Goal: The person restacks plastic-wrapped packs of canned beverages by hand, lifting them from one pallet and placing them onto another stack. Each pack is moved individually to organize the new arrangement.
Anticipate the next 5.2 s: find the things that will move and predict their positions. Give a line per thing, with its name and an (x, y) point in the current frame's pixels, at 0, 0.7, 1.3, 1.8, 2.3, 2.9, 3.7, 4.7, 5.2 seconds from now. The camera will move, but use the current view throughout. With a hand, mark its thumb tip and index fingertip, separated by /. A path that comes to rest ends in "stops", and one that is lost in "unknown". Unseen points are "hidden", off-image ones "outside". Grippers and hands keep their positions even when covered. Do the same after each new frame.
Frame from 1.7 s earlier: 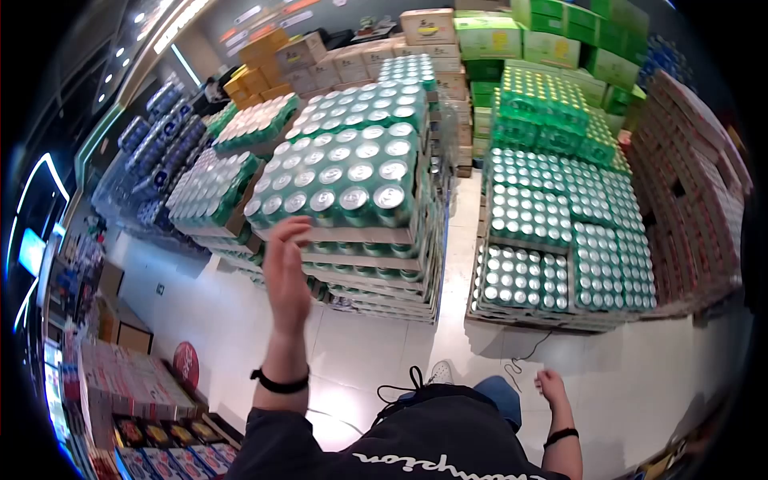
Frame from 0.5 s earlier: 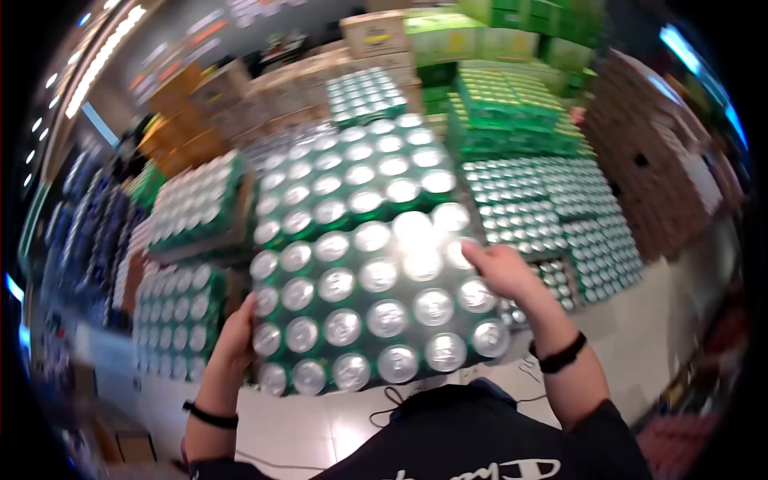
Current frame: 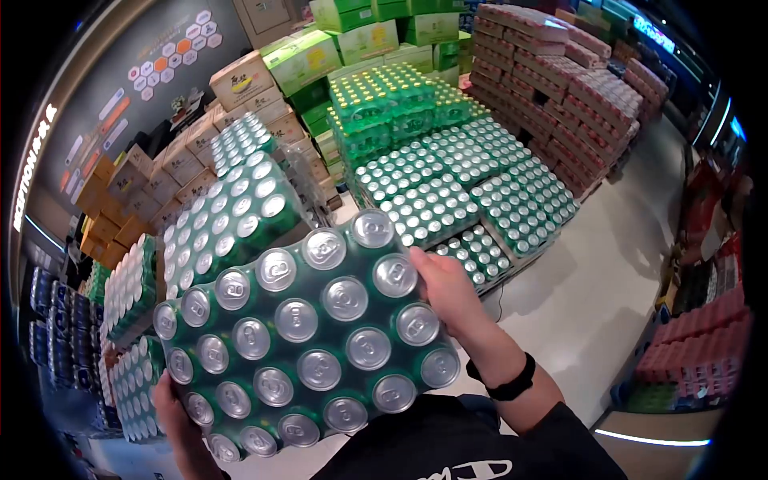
shrink-wrapped pack of green cans: (300, 342) (605, 266) (583, 193) (577, 183) (557, 158) (508, 130) (498, 135) stops
left hand: (161, 370)/(178, 363) (555, 240)/(561, 246) (548, 205)/(552, 207) (586, 212)/(587, 210) (576, 187)/(580, 186) (536, 148)/(536, 146) (525, 149)/(525, 149) (621, 269)/(619, 267) (604, 356)/(600, 353)
right hand: (416, 250)/(406, 275) (647, 250)/(641, 256) (604, 160)/(602, 165) (567, 146)/(568, 154) (532, 122)/(532, 128) (480, 103)/(482, 107) (470, 107)/(473, 109) (583, 172)/(580, 174) (550, 232)/(551, 244)

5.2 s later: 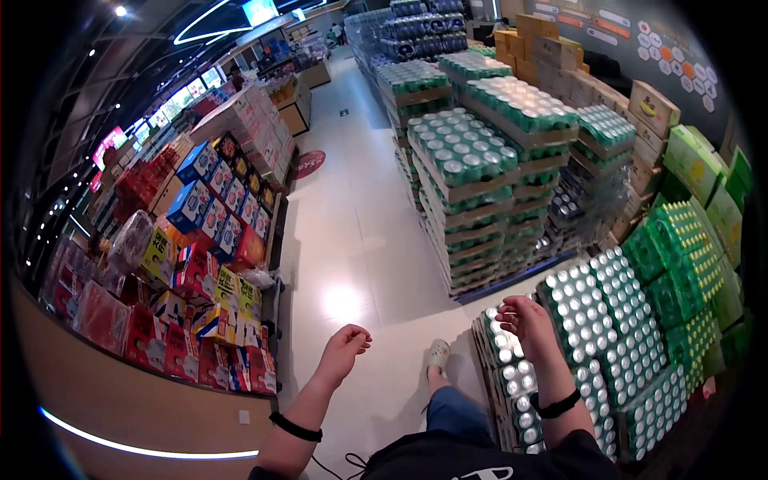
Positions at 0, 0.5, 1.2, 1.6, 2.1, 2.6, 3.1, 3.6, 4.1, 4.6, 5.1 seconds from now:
shrink-wrapped pack of green cans: (462, 150) (462, 150) (459, 145) (460, 147) (446, 152) (418, 250) (405, 370) outside outside (603, 477) (646, 444)
left hand: (363, 335)/(369, 337) (372, 116)/(372, 119) (446, 112)/(446, 119) (447, 113)/(448, 121) (395, 110)/(400, 118) (349, 197)/(357, 203) (328, 300)/(335, 310) (419, 474)/outside outside outside outside
right hand: (520, 299)/(508, 301) (497, 154)/(493, 158) (504, 162)/(494, 166) (504, 164)/(489, 169) (511, 167)/(498, 172) (500, 263)/(484, 269) (497, 396)/(480, 399) outside (645, 458)/(636, 460) (658, 422)/(651, 429) (685, 386)/(681, 393)

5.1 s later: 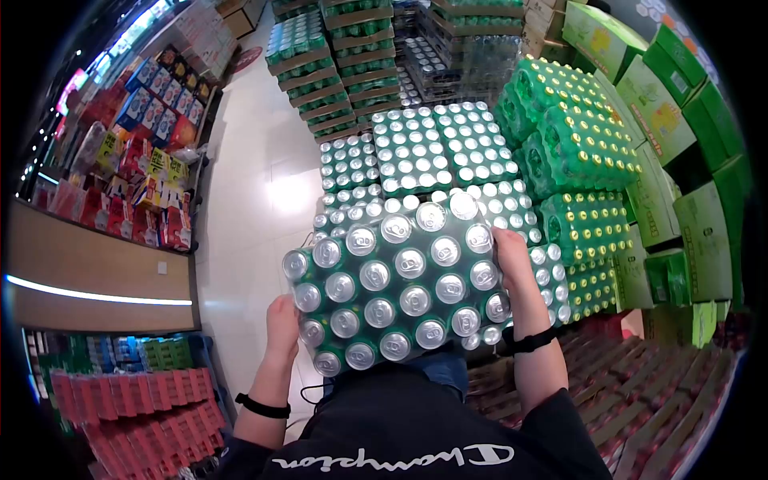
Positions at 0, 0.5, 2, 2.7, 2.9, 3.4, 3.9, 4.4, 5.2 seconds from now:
shrink-wrapped pack of green cans: (396, 284) (482, 221) (490, 216) stops
left hand: (293, 295)/(298, 305) (413, 225)/(420, 230) (432, 213)/(431, 218) (288, 195)/(284, 188) (302, 263)/(304, 258) (309, 406)/(330, 363) (294, 397)/(310, 384) (193, 290)/(200, 278) (181, 111)/(183, 109)
right hand: (493, 229)/(486, 239) (549, 173)/(543, 177) (546, 204)/(545, 194) (255, 323)/(257, 307) (231, 337)/(234, 322) (373, 231)/(356, 224) (224, 299)/(212, 290) (160, 227)/(166, 221) (257, 80)/(254, 84)

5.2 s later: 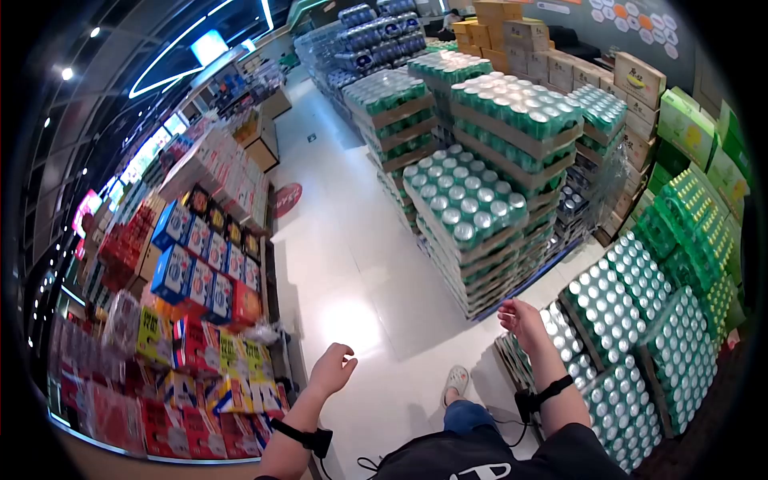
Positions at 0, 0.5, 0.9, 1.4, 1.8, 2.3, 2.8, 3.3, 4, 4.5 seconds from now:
shrink-wrapped pack of green cans: (464, 194) (464, 194) (462, 195) (463, 200) (457, 218) (488, 338) (522, 461) (607, 475) (640, 456) (638, 455)
left hand: (355, 355)/(351, 349) (402, 164)/(402, 163) (435, 153)/(435, 162) (436, 150)/(438, 159) (394, 170)/(403, 178) (409, 280)/(421, 289) (459, 427)/(464, 439) outside outside (618, 466)/(610, 468)
right hand: (514, 298)/(505, 303) (504, 213)/(501, 217) (513, 210)/(498, 217) (515, 221)/(501, 229) (524, 221)/(510, 233) (572, 348)/(553, 355) (595, 456)/(582, 461) (657, 439)/(651, 446) (686, 414)/(684, 415) (651, 469)/(649, 467)

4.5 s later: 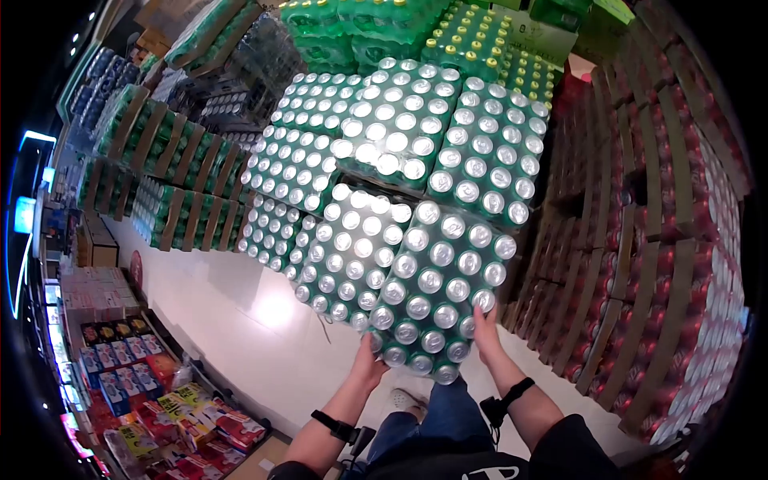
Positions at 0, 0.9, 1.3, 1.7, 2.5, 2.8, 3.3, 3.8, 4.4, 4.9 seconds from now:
shrink-wrapped pack of green cans: (439, 292) (386, 281) stops
shrink-wrapped pack of green cans: (152, 210) (152, 210) (152, 210) (152, 210) (161, 210) (159, 214) (155, 257) (190, 272) (285, 292) (334, 274)
left hand: (369, 331)/(383, 331) (168, 378)/(172, 374) (109, 315)/(118, 315) (107, 235)/(110, 235) (141, 184)/(148, 187) (135, 193)/(140, 197) (119, 249)/(124, 249) (148, 272)/(148, 274) (227, 333)/(228, 337) (286, 337)/(286, 340)
right hand: (479, 305)/(490, 296) (179, 305)/(183, 307) (133, 250)/(136, 255) (158, 209)/(162, 216) (163, 206)/(169, 214) (166, 213)/(172, 223) (168, 241)/(176, 249) (196, 240)/(205, 252) (292, 212)/(307, 223) (328, 186)/(344, 194)

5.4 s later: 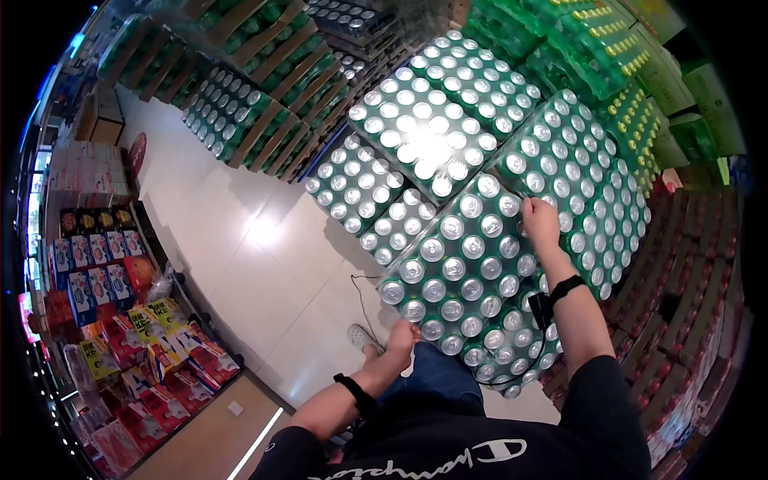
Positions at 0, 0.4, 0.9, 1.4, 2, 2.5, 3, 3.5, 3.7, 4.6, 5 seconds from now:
shrink-wrapped pack of green cans: (224, 113) (224, 113) (224, 113) (224, 113) (224, 113) (224, 109) (237, 121) (213, 125) (197, 136) (184, 336) (240, 371)
left hand: (410, 321)/(416, 324) (419, 314)/(422, 306) (382, 311)/(384, 307) (180, 279)/(186, 274) (130, 148)/(127, 134) (187, 89)/(191, 96) (213, 85)/(216, 97) (176, 106)/(184, 109) (154, 127)/(163, 128) (108, 321)/(117, 314) (140, 344)/(148, 348)
right hand: (525, 201)/(528, 206) (510, 205)/(519, 195) (443, 262)/(447, 256) (211, 219)/(217, 222) (217, 117)/(239, 118) (234, 111)/(239, 120) (253, 115)/(254, 131) (238, 108)/(239, 120) (230, 106)/(232, 118) (235, 369)/(240, 366) (344, 410)/(338, 407)

